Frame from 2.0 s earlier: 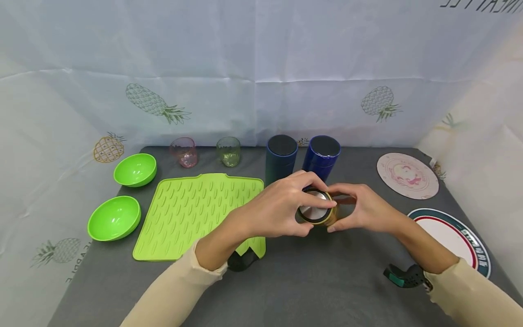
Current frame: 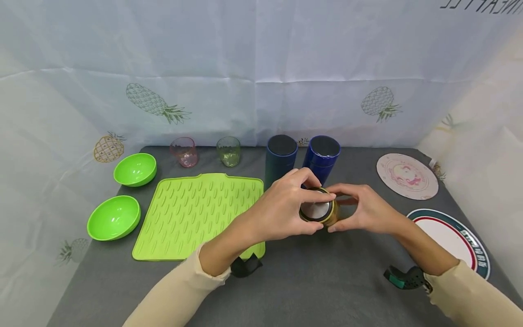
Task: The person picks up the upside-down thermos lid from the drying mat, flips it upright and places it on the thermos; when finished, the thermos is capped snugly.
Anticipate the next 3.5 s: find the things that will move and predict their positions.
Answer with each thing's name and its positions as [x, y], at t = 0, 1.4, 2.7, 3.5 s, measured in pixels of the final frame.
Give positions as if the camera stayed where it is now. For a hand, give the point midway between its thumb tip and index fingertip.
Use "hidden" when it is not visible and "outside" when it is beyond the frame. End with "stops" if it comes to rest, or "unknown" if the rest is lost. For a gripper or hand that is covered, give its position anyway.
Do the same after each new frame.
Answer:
gold thermos lid with silver top: [315, 204] [334, 192] [376, 147] [381, 148]
gold thermos bottle: [326, 220] [337, 213] [358, 176] [359, 176]
left hand: [330, 214] [333, 206] [267, 205] [245, 202]
right hand: [327, 214] [340, 205] [369, 165] [370, 167]

